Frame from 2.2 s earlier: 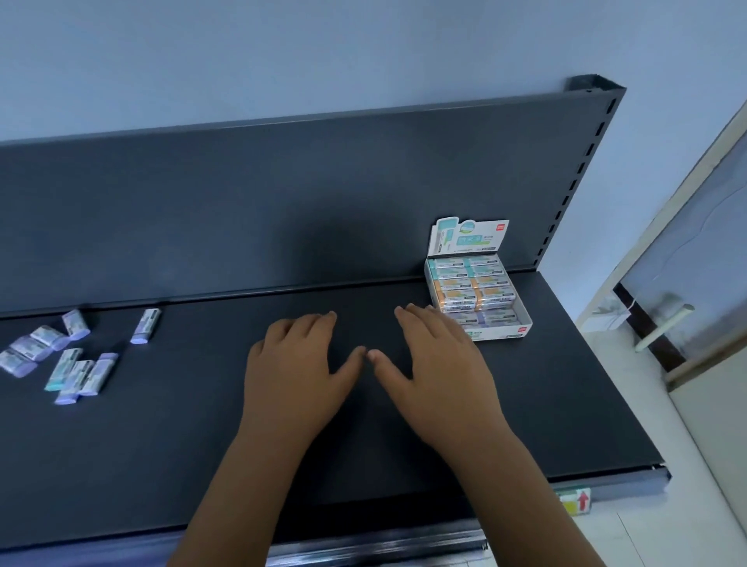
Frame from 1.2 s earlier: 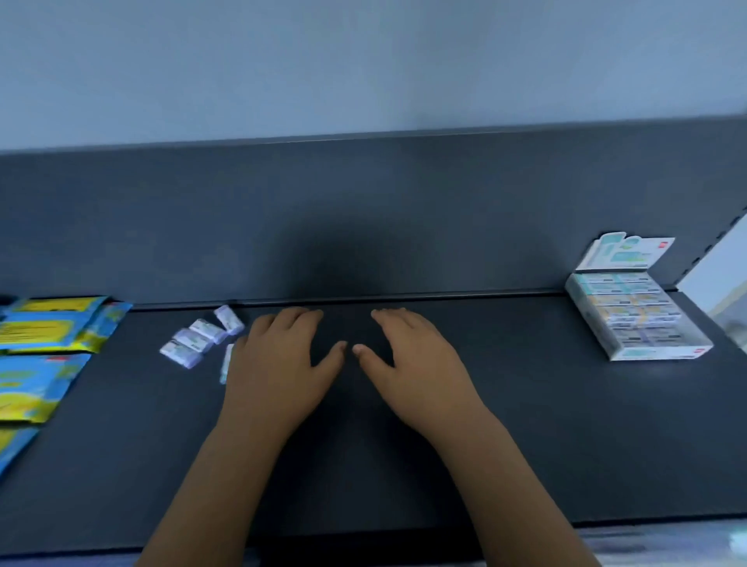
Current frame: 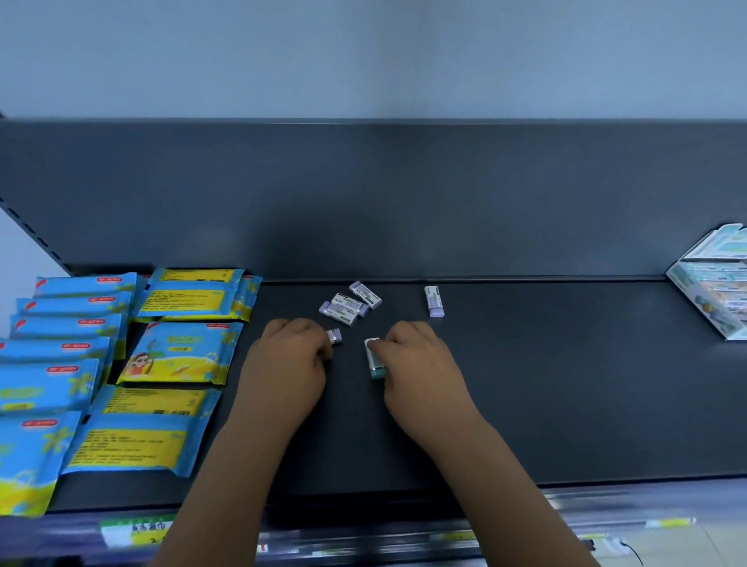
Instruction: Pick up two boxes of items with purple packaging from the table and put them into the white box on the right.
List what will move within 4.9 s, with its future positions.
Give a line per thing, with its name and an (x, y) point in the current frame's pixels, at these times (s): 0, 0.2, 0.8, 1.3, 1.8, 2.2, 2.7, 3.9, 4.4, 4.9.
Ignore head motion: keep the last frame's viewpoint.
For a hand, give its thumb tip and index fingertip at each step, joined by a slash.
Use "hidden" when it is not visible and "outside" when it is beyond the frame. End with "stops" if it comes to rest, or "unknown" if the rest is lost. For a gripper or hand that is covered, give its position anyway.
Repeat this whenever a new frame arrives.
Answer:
purple eraser in white sleeve: (331, 337) (334, 336) (330, 342) (331, 338) (333, 338) (333, 340) (355, 333) (607, 334) (671, 316) (725, 308)
purple eraser in white sleeve: hidden hidden hidden (401, 339) (402, 345) (394, 350) (440, 328) (738, 321) outside outside
purple eraser in white sleeve: hidden hidden hidden (416, 343) (424, 348) (431, 352) (439, 356) stops
left hand: (306, 356)/(323, 359) (324, 348)/(339, 351) (329, 352)/(336, 334) (329, 341)/(332, 327) (333, 338)/(335, 328) (336, 346)/(339, 326) (365, 341)/(368, 320) (647, 344)/(650, 324) (720, 325)/(721, 304) outside
right hand: (403, 377)/(383, 362) (370, 369)/(379, 358) (378, 361)/(377, 353) (399, 355)/(405, 337) (427, 353)/(393, 336) (411, 356)/(392, 326) (444, 339)/(438, 322) (714, 331)/(694, 312) outside outside

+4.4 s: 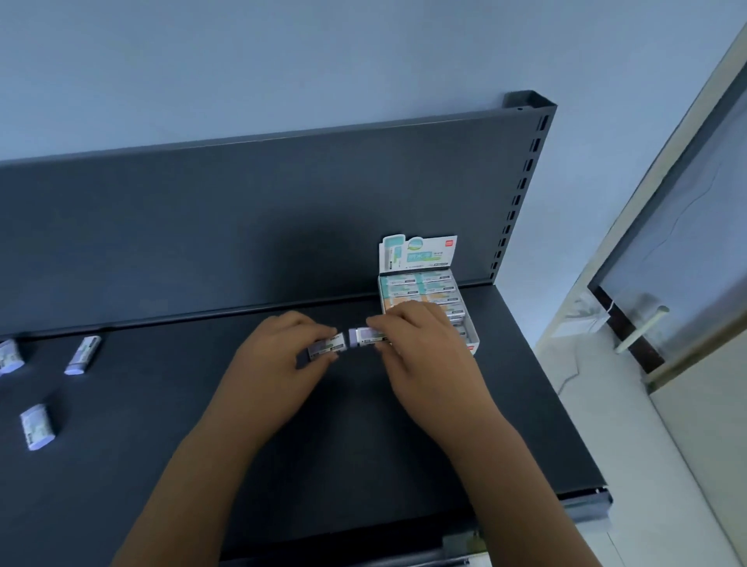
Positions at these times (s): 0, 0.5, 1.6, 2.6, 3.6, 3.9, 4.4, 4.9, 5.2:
purple eraser in white sleeve: (327, 345) (418, 323) (424, 329) hidden hidden hidden hidden hidden hidden
purple eraser in white sleeve: (368, 336) (475, 305) (460, 320) hidden hidden hidden hidden hidden hidden
purple eraser in white sleeve: (37, 427) (37, 427) (37, 427) (37, 427) (37, 427) (37, 427) (37, 427) (23, 421) (42, 422)
left hand: (331, 357)/(337, 332) (422, 335)/(424, 317) (433, 335)/(412, 334) (402, 341)/(391, 304) (229, 422)/(214, 392) (185, 436)/(180, 403) outside outside outside
right hand: (389, 344)/(375, 322) (486, 310)/(472, 291) (473, 324)/(462, 309) (416, 313)/(424, 288) (252, 412)/(274, 371) (202, 430)/(230, 391) outside/(26, 417) outside outside

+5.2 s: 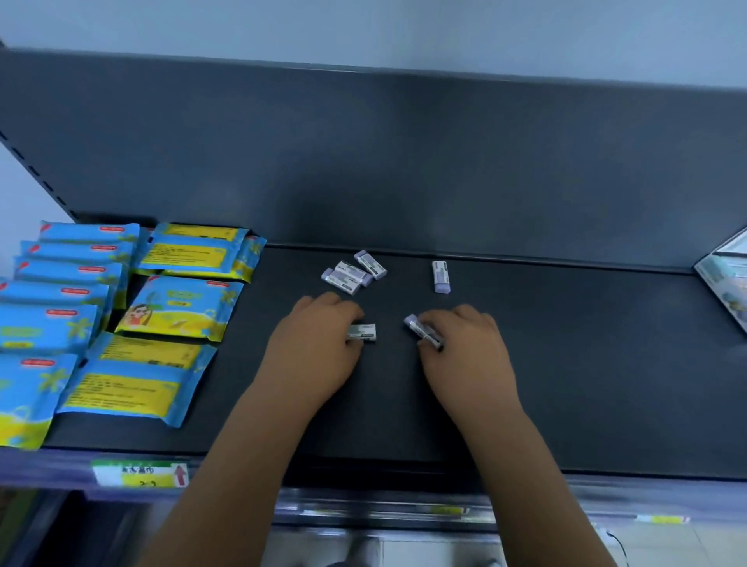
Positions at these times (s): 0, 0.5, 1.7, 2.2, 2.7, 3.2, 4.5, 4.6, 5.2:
teal eraser in white sleeve: (358, 332) (414, 330) (704, 330) outside outside outside hidden hidden hidden
purple eraser in white sleeve: (424, 331) (475, 337) outside outside outside outside hidden hidden hidden
left hand: (354, 335)/(363, 318) (422, 339)/(430, 327) (744, 339)/outside outside outside outside outside outside (626, 319)/(586, 291)
right hand: (428, 340)/(417, 324) (488, 349)/(479, 332) outside outside outside outside outside outside (654, 328)/(651, 297)

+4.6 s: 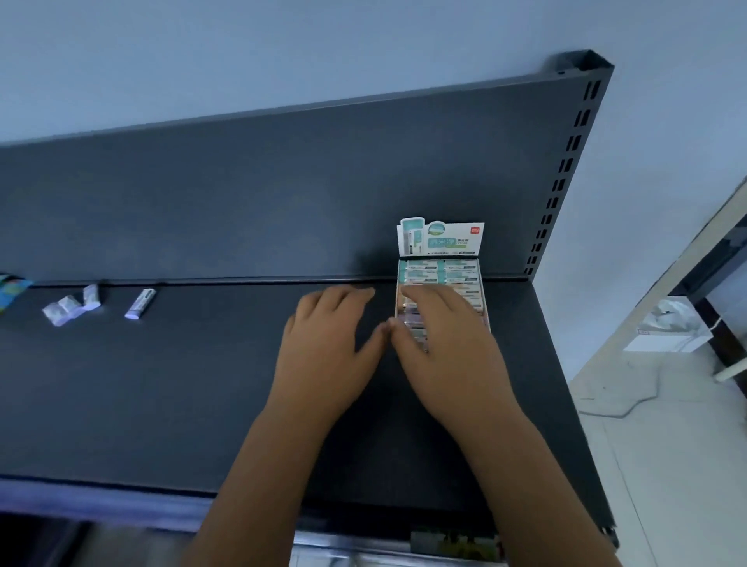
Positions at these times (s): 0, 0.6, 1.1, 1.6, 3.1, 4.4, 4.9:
purple eraser in white sleeve: (56, 313) (56, 313) (56, 313) hidden (31, 326) (92, 319) (197, 347)
purple eraser in white sleeve: (71, 306) (71, 306) (71, 306) hidden hidden (143, 316) (244, 332)
purple eraser in white sleeve: (91, 297) (91, 297) (91, 297) (91, 297) (104, 284) (121, 289) (121, 289)
left hand: (384, 322)/(368, 291) (174, 340)/(190, 313) (130, 357)/(149, 331) (48, 328)/(64, 313) (16, 329)/(37, 319) (77, 331)/(84, 310) (187, 359)/(194, 335)
right hand: (397, 319)/(405, 289) (205, 346)/(232, 315) (143, 358)/(177, 322) (50, 322)/(70, 299) (74, 322)/(74, 308) (126, 326)/(130, 308) (236, 341)/(237, 330)

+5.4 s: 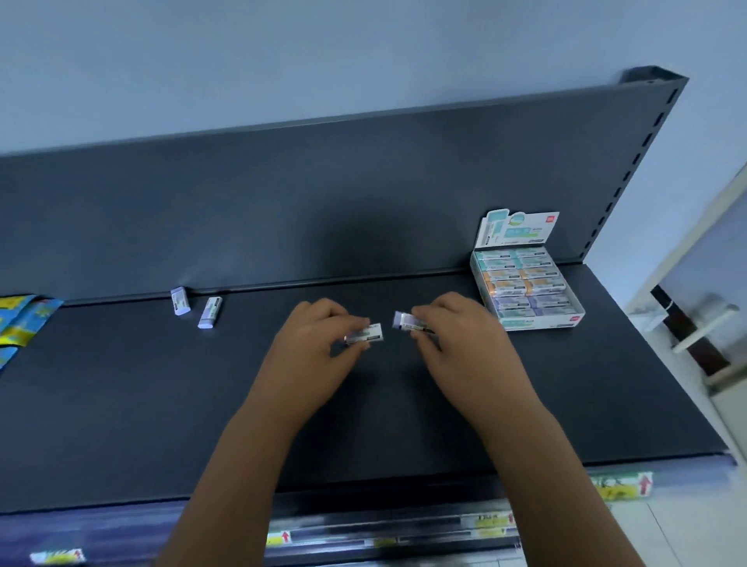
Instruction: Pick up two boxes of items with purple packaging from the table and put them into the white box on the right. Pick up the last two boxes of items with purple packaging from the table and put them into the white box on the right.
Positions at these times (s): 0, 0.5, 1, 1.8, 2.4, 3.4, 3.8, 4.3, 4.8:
purple eraser in white sleeve: (364, 334) (456, 307) (517, 294) (518, 299) (519, 299) hidden hidden hidden hidden
purple eraser in white sleeve: (411, 321) (501, 302) (567, 291) (554, 297) (552, 297) hidden hidden hidden hidden
purple eraser in white sleeve: (180, 300) (180, 300) (180, 300) (180, 300) (180, 300) (180, 300) (180, 300) (184, 302) (185, 320)
left hand: (363, 345)/(367, 320) (458, 314)/(460, 292) (514, 298)/(514, 283) (517, 300)/(515, 294) (519, 304)/(512, 297) (376, 336)/(352, 300) (324, 334)/(309, 309) (143, 331)/(169, 291) (150, 323)/(160, 315)
right hand: (422, 331)/(417, 319) (514, 309)/(509, 301) (579, 296)/(571, 284) (560, 299)/(553, 289) (552, 289)/(550, 294) (389, 326)/(407, 293) (336, 321)/(354, 294) (191, 338)/(190, 319) (189, 330)/(184, 316)

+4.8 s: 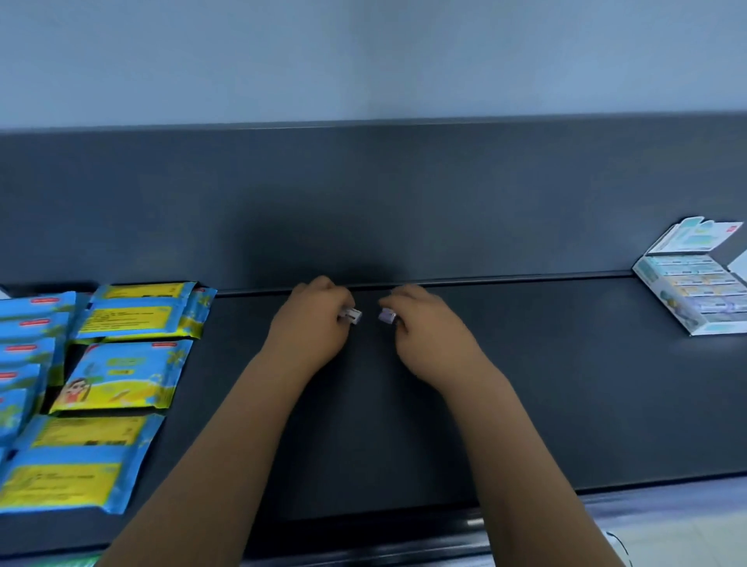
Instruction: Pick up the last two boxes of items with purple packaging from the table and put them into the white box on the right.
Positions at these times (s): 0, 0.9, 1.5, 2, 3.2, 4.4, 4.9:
purple eraser in white sleeve: (350, 314) (346, 318) (476, 319) (589, 334) (683, 306) (697, 317) (699, 316)
purple eraser in white sleeve: (389, 316) (404, 317) (526, 311) (649, 340) (721, 302) (726, 311) (724, 314)
left hand: (342, 318)/(349, 309) (346, 323)/(343, 321) (492, 328)/(494, 310) (626, 344)/(623, 325) (721, 310)/(727, 293) (728, 319)/(728, 313) (738, 316)/(720, 314)
right hand: (404, 326)/(383, 311) (415, 326)/(408, 314) (553, 321)/(547, 303) (696, 352)/(686, 337) outside outside outside

